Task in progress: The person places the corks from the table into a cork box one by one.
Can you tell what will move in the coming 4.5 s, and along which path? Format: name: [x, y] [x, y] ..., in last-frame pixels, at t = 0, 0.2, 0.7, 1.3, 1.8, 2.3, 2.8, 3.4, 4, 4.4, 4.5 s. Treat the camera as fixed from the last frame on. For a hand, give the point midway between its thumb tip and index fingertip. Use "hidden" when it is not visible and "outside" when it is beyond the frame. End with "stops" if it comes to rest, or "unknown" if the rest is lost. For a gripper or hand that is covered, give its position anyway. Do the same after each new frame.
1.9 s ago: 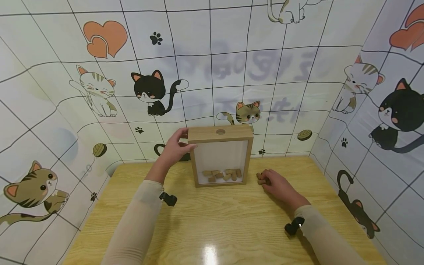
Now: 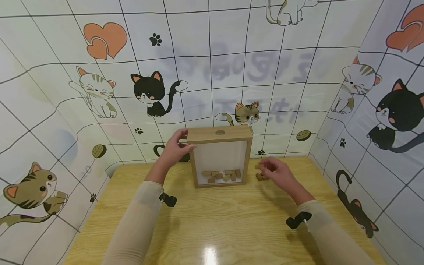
brown cork: [259, 166] [259, 164] [260, 147] [259, 132] [246, 127] [233, 128] [224, 129] [220, 131] hidden hidden hidden
right hand: [262, 166] [262, 163] [264, 147] [264, 132] [251, 126] [237, 127] [229, 128] [225, 129] [230, 127] [256, 135] [260, 137]

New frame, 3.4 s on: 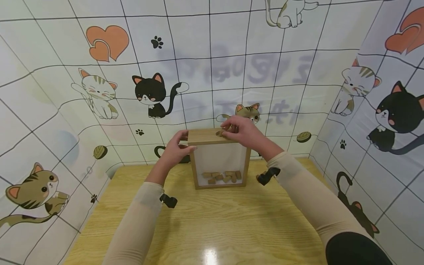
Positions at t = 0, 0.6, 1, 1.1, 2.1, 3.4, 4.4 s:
right hand: [226, 131] [230, 129] [256, 136] [260, 138] [269, 169] [268, 179] [272, 175]

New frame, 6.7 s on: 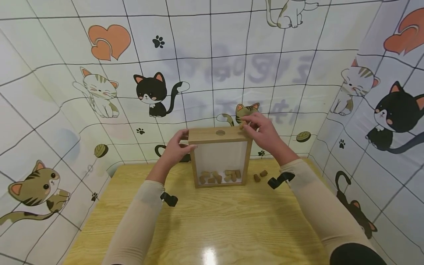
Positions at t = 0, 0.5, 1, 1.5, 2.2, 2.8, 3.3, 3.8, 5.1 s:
brown cork: [243, 125] [232, 125] [224, 127] [221, 130] [220, 132] hidden hidden hidden hidden
right hand: [244, 122] [233, 123] [226, 125] [224, 127] [224, 129] [238, 125] [260, 133] [265, 148] [265, 171]

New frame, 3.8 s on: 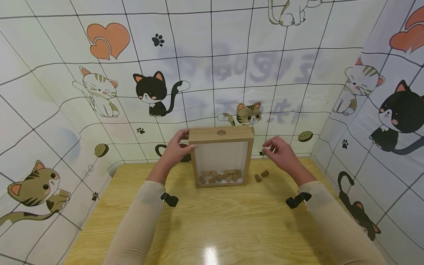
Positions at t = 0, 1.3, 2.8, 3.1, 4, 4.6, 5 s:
brown cork: [265, 174] [267, 172] [266, 170] [266, 169] [266, 155] [264, 149] [262, 142]
right hand: [266, 148] [266, 171] [268, 171] [268, 170] [267, 156] [265, 149] [264, 141]

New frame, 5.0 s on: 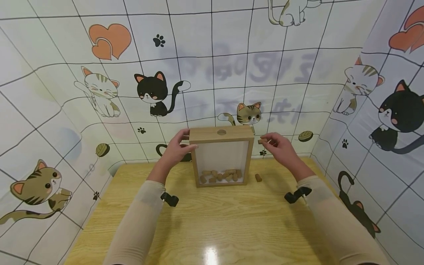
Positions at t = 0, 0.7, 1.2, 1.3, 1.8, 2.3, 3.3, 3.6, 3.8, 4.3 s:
brown cork: [262, 141] [262, 131] [257, 125] [254, 123] [243, 124] [233, 125] [222, 129] [222, 131] [222, 132] hidden
right hand: [264, 140] [264, 130] [260, 124] [257, 123] [246, 122] [237, 124] [225, 125] [225, 127] [224, 127] [231, 123]

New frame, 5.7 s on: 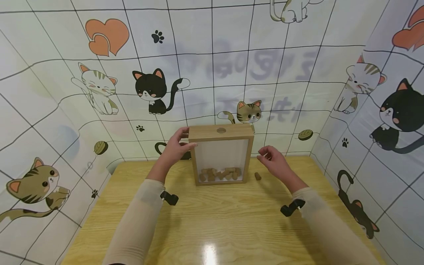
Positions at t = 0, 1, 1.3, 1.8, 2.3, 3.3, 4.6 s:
brown cork: [258, 176] [257, 175] [258, 175] [259, 175] [262, 173] [265, 149] [247, 123]
right hand: [261, 155] [258, 175] [257, 176] [260, 175] [261, 172] [266, 149] [251, 124]

